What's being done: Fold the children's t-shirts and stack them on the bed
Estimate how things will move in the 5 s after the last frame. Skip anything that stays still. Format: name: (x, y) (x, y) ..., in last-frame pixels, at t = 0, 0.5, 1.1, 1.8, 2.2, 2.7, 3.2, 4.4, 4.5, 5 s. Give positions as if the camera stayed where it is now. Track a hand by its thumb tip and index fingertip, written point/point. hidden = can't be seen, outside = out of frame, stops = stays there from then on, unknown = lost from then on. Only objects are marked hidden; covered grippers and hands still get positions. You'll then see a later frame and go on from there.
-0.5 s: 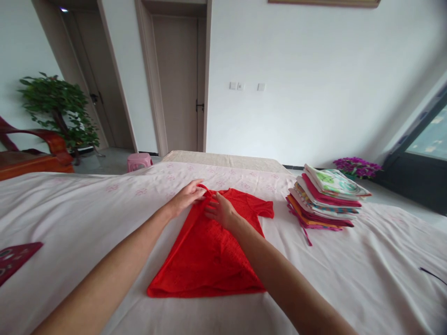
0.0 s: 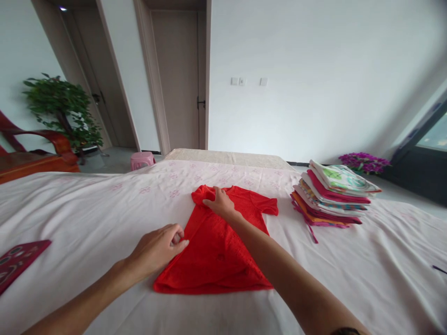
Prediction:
red children's t-shirt: (216, 241) (219, 241) (238, 235) (232, 242) (231, 243) (231, 243) (231, 244) (237, 240) (237, 240) (232, 240)
left hand: (185, 240)/(181, 239) (175, 257)/(175, 258) (238, 247)/(236, 251) (221, 187)/(216, 182) (219, 192)/(219, 187) (214, 193)/(218, 190) (222, 202)/(221, 196) (229, 205)/(230, 199) (224, 195)/(229, 195) (224, 202)/(220, 194)

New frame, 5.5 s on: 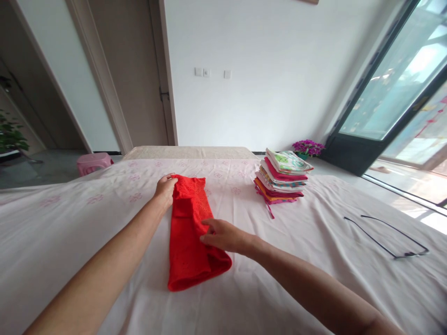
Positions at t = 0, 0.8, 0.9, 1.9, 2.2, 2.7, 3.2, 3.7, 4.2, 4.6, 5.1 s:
red children's t-shirt: (191, 231) (198, 233) (198, 234) (199, 236) (198, 232) (193, 232) (192, 233) (192, 222) (192, 214) stops
left hand: (179, 181)/(176, 174) (197, 203)/(204, 191) (200, 206)/(208, 195) (201, 228)/(202, 210) (191, 230)/(195, 211) (156, 250)/(176, 236) (167, 263)/(179, 255) (169, 245)/(173, 247) (173, 230)/(172, 217) (175, 227)/(170, 217) (167, 230)/(172, 221)
right hand: (206, 239)/(200, 226) (198, 184)/(196, 188) (198, 187)/(196, 187) (198, 195)/(196, 185) (203, 193)/(202, 184) (218, 225)/(203, 221) (219, 246)/(203, 247) (213, 231)/(209, 235) (209, 215)/(207, 219) (210, 214)/(209, 205) (213, 216)/(212, 207)

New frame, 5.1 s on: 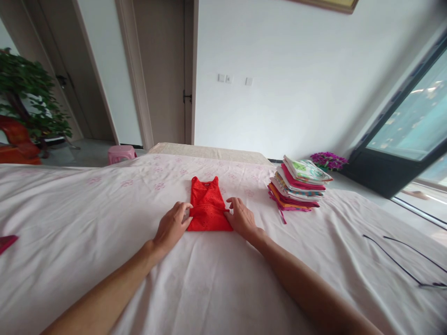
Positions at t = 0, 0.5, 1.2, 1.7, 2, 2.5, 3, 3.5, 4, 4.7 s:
left hand: (188, 217)/(193, 210) (188, 221)/(195, 219) (186, 200)/(186, 207) (193, 199)/(189, 203) (193, 199)/(192, 198) (189, 193)/(188, 193) (190, 192)/(187, 188) (209, 203)/(209, 190) (211, 206)/(212, 193) (204, 201)/(201, 190)
right hand: (228, 212)/(227, 203) (229, 221)/(221, 217) (223, 195)/(218, 193) (218, 194)/(220, 191) (213, 197)/(211, 195) (212, 192)/(210, 196) (215, 187)/(213, 189) (220, 198)/(220, 192) (216, 193)/(216, 190) (210, 200)/(208, 190)

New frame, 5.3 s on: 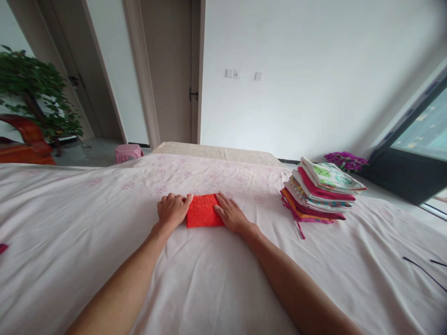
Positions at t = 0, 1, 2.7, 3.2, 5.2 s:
red children's t-shirt: (204, 210) (212, 207) (213, 211) (224, 193) hidden
left hand: (191, 197)/(184, 203) (197, 190)/(201, 190) (199, 192)/(200, 195) (196, 195)/(195, 194) (203, 201)/(197, 196)
right hand: (217, 210)/(211, 201) (225, 193)/(217, 195) (223, 201)/(219, 201) (239, 186)/(237, 184) unknown

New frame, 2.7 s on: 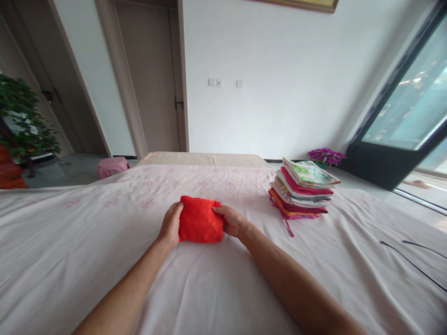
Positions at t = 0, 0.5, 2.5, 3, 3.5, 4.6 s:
red children's t-shirt: (200, 220) (210, 200) hidden (296, 173) (310, 169) (310, 169)
left hand: (185, 202)/(187, 205) (183, 206)/(183, 204) (191, 211)/(186, 205) (192, 212)/(188, 206) (195, 219)/(194, 209) (108, 272)/(106, 254)
right hand: (210, 208)/(207, 208) (225, 191)/(223, 189) unknown

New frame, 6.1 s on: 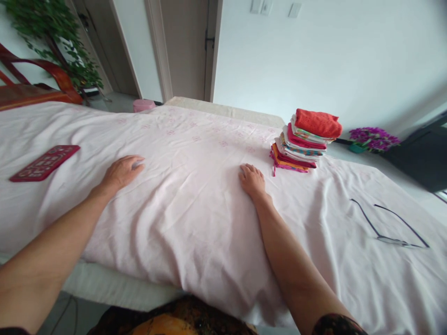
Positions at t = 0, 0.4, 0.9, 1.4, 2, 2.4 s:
left hand: (141, 165)/(143, 159) (141, 165)/(142, 159) (143, 165)/(144, 158) (145, 163)/(150, 158) (151, 156)/(157, 151) (154, 155)/(160, 150)

